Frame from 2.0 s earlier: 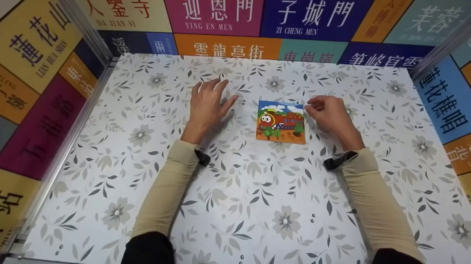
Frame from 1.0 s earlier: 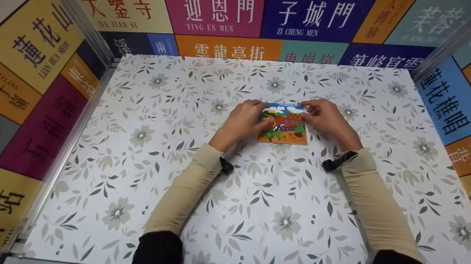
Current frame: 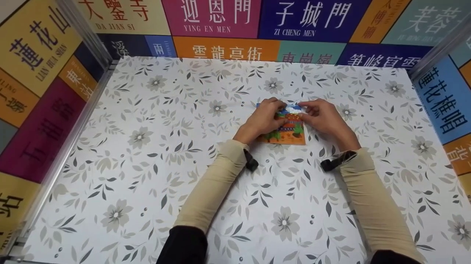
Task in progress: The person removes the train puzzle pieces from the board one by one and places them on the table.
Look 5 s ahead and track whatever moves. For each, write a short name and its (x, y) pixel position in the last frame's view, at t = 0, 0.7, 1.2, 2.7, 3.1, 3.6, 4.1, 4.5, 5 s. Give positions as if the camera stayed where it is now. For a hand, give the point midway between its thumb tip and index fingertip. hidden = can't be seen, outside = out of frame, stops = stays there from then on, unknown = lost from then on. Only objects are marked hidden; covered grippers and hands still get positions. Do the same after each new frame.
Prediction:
puzzle piece with cloud and red rock: (295, 110) (295, 110) (295, 109) (289, 109) (275, 109) (260, 108) (249, 109) stops
left hand: (292, 110) (295, 113) (298, 108) (290, 106) (278, 105) (260, 102) (251, 102) stops

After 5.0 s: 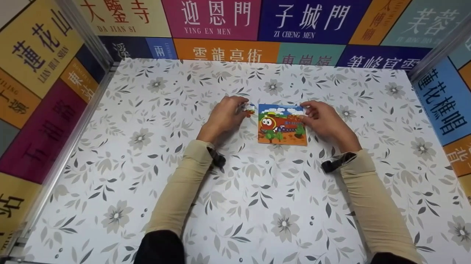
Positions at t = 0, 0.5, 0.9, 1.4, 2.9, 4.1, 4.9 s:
puzzle piece with sky and green hill: (282, 111) (282, 111) (282, 111) (282, 111) (283, 111) (281, 109) (271, 107)
left hand: (251, 103) (260, 105) (274, 108) (279, 109) (284, 107) (285, 107) (273, 102)

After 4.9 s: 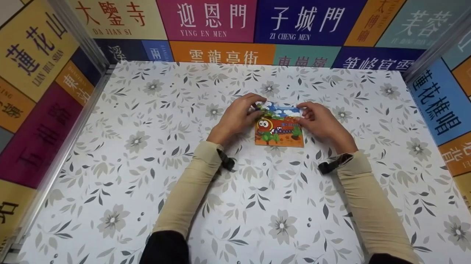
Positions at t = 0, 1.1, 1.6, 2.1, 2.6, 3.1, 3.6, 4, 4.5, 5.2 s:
puzzle piece with sky and green hill: (267, 109) (239, 105) (230, 108) stops
left hand: (269, 103) (242, 101) (231, 104) (230, 107) (231, 108) (231, 105) (245, 104) (258, 108) (265, 110) (266, 114)

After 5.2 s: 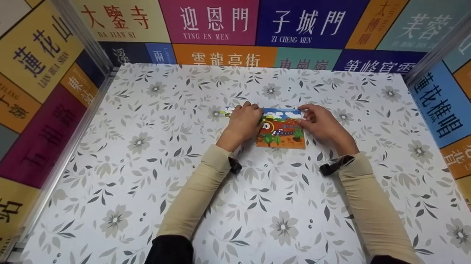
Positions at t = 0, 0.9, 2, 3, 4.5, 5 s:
blue corner puzzle piece with yellow patch: (266, 114) (266, 114) (265, 113) (256, 109) (219, 106) (217, 112)
left hand: (268, 116) (271, 114) (270, 111) (258, 105) (221, 103) (218, 107)

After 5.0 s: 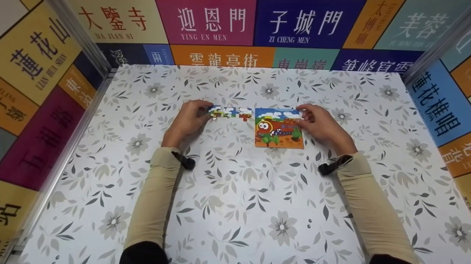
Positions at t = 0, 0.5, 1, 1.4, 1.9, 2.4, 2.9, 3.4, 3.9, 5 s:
left hand: (217, 108) (217, 109) (217, 106) (227, 104) (257, 114) (280, 125) (290, 126) (293, 125) (294, 125) (296, 123)

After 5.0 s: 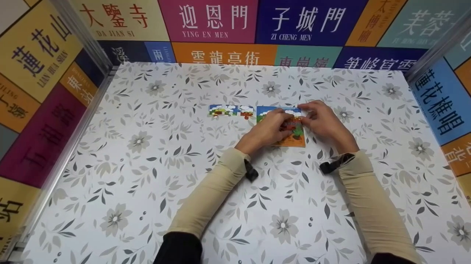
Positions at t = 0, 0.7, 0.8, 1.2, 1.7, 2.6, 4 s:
red-brown puzzle piece with cactus top: (296, 125) (296, 126) (296, 126) (293, 125) (291, 122) (267, 121) (247, 123)
left hand: (298, 121) (296, 125) (295, 125) (294, 124) (294, 116) (270, 114) (250, 119)

